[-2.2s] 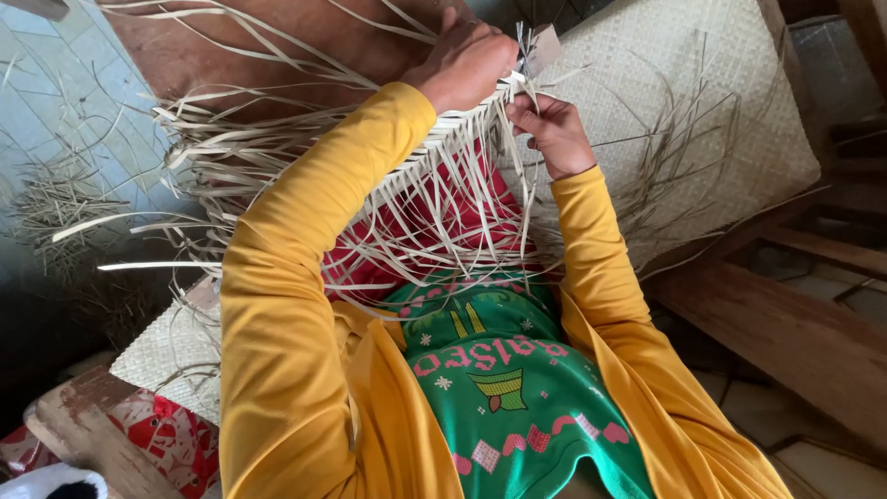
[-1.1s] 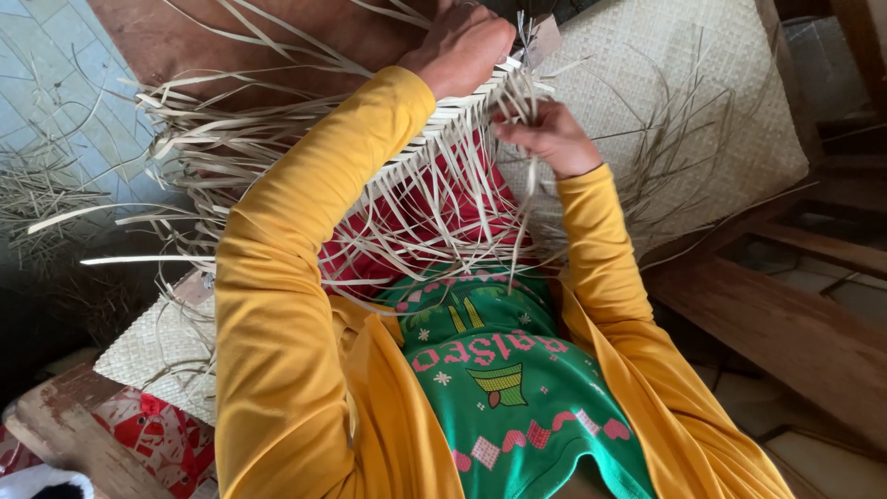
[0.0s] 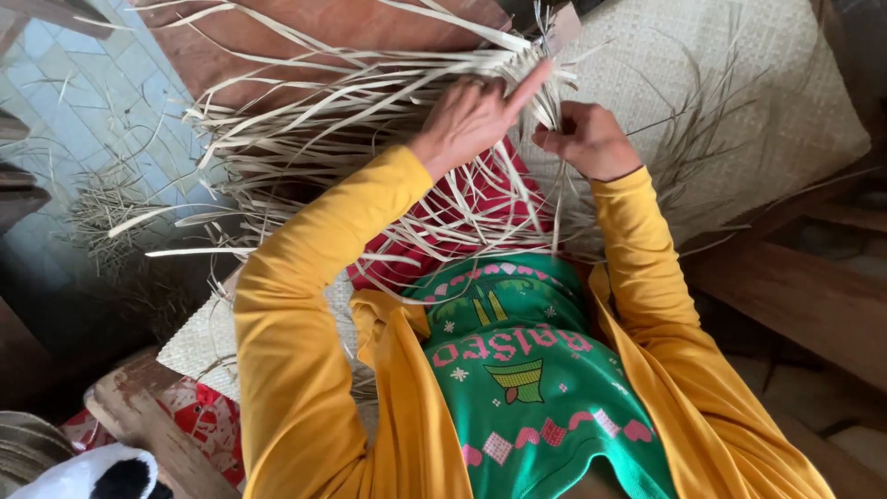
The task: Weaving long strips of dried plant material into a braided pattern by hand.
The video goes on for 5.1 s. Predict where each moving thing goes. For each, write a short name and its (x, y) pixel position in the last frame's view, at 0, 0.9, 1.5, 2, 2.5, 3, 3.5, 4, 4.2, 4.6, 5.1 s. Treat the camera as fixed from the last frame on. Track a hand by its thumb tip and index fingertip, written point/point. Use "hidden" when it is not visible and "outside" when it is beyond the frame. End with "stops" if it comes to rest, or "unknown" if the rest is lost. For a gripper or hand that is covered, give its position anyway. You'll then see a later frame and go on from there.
braid of dried plant strips with loose ends: (423, 173) (404, 141) (409, 139) (427, 151) (429, 151) (428, 152) (426, 153) (425, 150) (423, 147) (420, 146) (411, 151)
left hand: (499, 97)/(546, 60) (500, 118)/(529, 72) (486, 134)/(494, 130) (482, 76)/(477, 71) (461, 81)/(478, 97) (474, 77)/(489, 90) (484, 86)/(479, 100) (478, 68)/(479, 95) (466, 79)/(473, 94) (462, 79)/(482, 82) (468, 72)/(471, 78)
right hand: (533, 140)/(560, 142) (771, 223)/(878, 80) (523, 111)/(519, 103) (506, 107)/(504, 95) (501, 101)/(503, 94) (496, 110)/(497, 100) (531, 66)/(524, 86) outside/(594, 19) outside (500, 54)/(504, 37) (502, 55)/(505, 43)

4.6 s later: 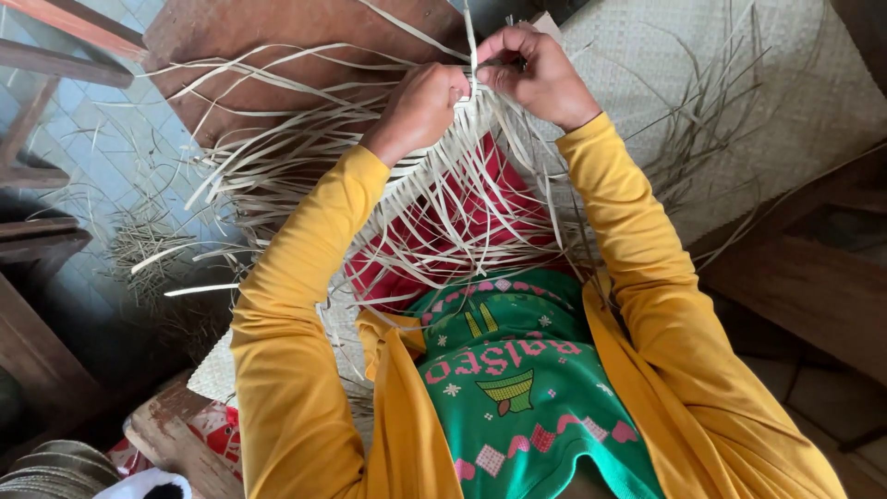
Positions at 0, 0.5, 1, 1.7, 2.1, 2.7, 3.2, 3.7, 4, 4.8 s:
braid of dried plant strips with loose ends: (407, 172) (398, 178) (403, 182) (401, 182) (396, 185) (401, 186) (426, 186) (428, 183) (428, 179) (423, 172)
right hand: (476, 75)/(477, 58) (477, 76)/(478, 65) (463, 76)/(483, 37) (478, 57)/(465, 36) (482, 45)/(471, 33) (510, 49)/(518, 33) (507, 57)/(503, 52) (487, 71)/(502, 68) (481, 84)/(492, 75) (477, 63)/(489, 63)

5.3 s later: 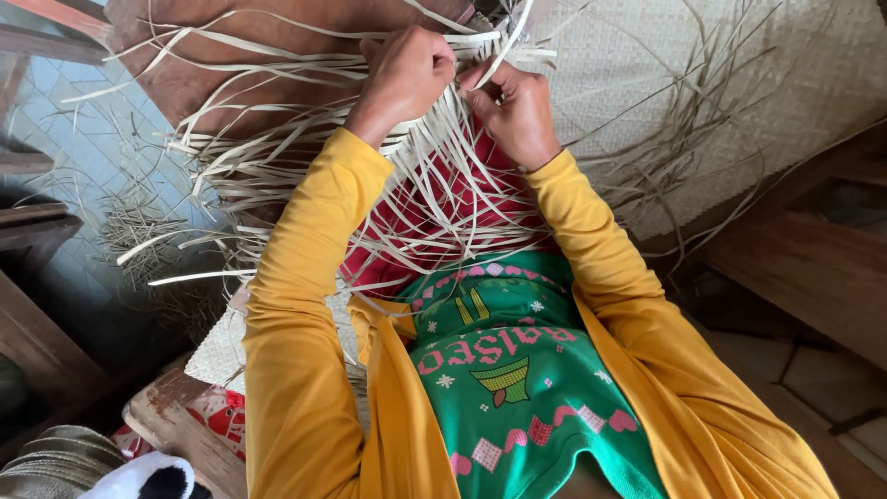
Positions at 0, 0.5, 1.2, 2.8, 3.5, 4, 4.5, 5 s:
braid of dried plant strips with loose ends: (402, 155) (406, 154) (409, 155) (402, 155) (385, 168) (381, 173) (377, 171) (386, 162)
right hand: (459, 92)/(461, 86) (471, 91)/(471, 99) (471, 102)/(472, 98) (471, 101)/(474, 89) (481, 44)/(467, 42) (477, 33)/(469, 36) (465, 48)/(466, 47) (490, 38)/(501, 32)

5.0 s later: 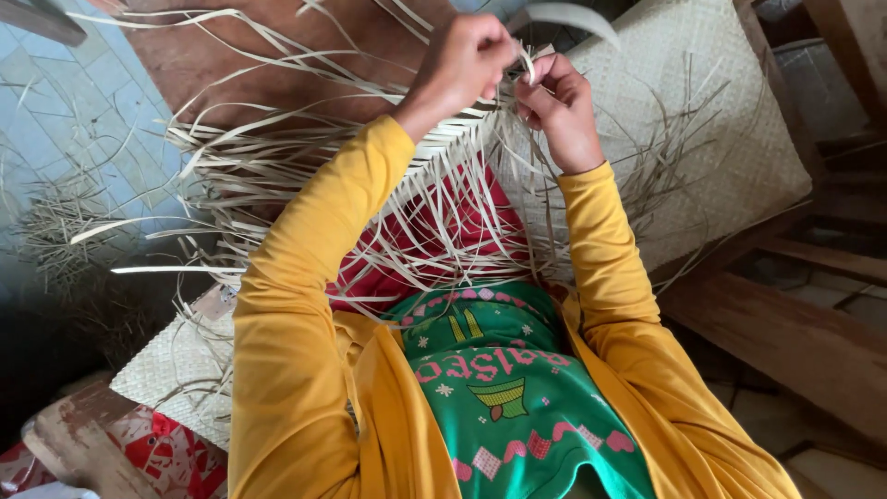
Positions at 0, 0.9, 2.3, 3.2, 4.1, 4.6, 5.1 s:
braid of dried plant strips with loose ends: (407, 177) (406, 188) (427, 175) (419, 174) (422, 176) (417, 180) (409, 185)
left hand: (516, 47)/(514, 57) outside (467, 110)/(470, 133) (496, 101)/(479, 120) (496, 122)/(482, 123) unknown
right hand: (519, 88)/(531, 84) (511, 124)/(504, 125) (557, 53)/(566, 55) (493, 143)/(501, 139) (552, 82)/(544, 90) (544, 139)/(568, 128) (610, 138)/(619, 161)

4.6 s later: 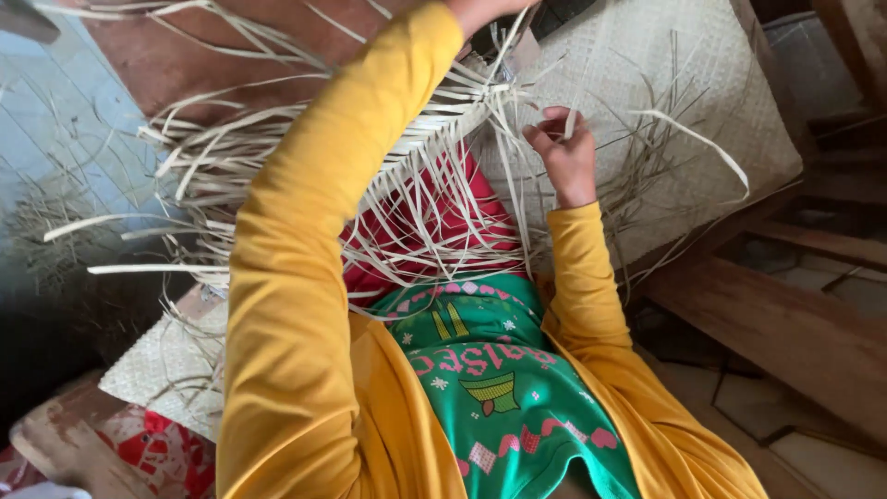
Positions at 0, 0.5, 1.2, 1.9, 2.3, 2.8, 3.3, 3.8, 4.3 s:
braid of dried plant strips with loose ends: (396, 169) (384, 176) (367, 189) (387, 186) (378, 183) (373, 186) (384, 191) (392, 195) (398, 182)
right hand: (525, 123)/(550, 111) (591, 120)/(603, 144) (497, 77)/(476, 70) (491, 66)/(499, 67) (486, 62)/(471, 54) (476, 56)/(461, 39) (529, 36)/(543, 17) (536, 61)/(532, 41) (478, 95)/(474, 90)

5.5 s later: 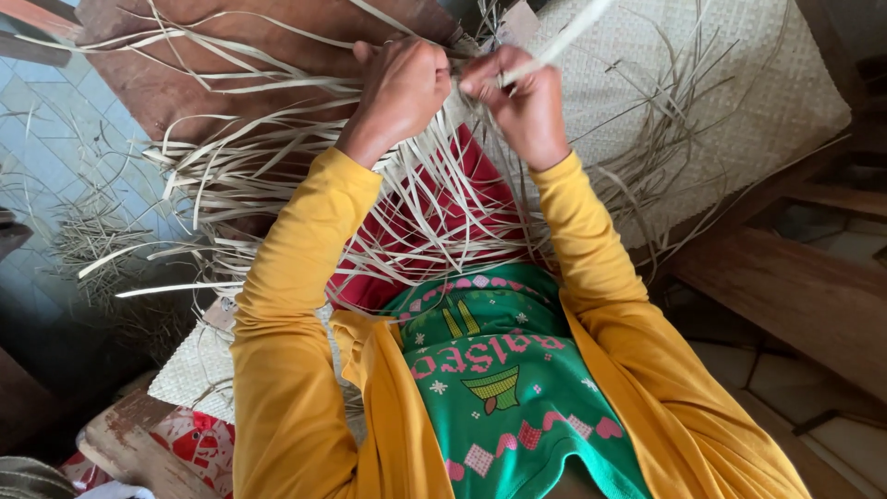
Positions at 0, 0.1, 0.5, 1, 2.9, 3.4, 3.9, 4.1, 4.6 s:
braid of dried plant strips with loose ends: (391, 166) (390, 163) (393, 164) (397, 169) (400, 173) (391, 174) (377, 187) stops
left hand: (436, 72)/(435, 99) (436, 74)/(439, 96) (442, 74)/(439, 96) (444, 86)/(449, 106) (469, 84)/(461, 100) unknown
right hand: (458, 81)/(465, 83) (453, 99)/(457, 100) (475, 90)/(479, 113) (484, 94)/(476, 102) (510, 45)/(504, 62) (529, 119)/(536, 117) (529, 236)/(546, 223) (636, 313)/(557, 314) (517, 64)/(518, 70)

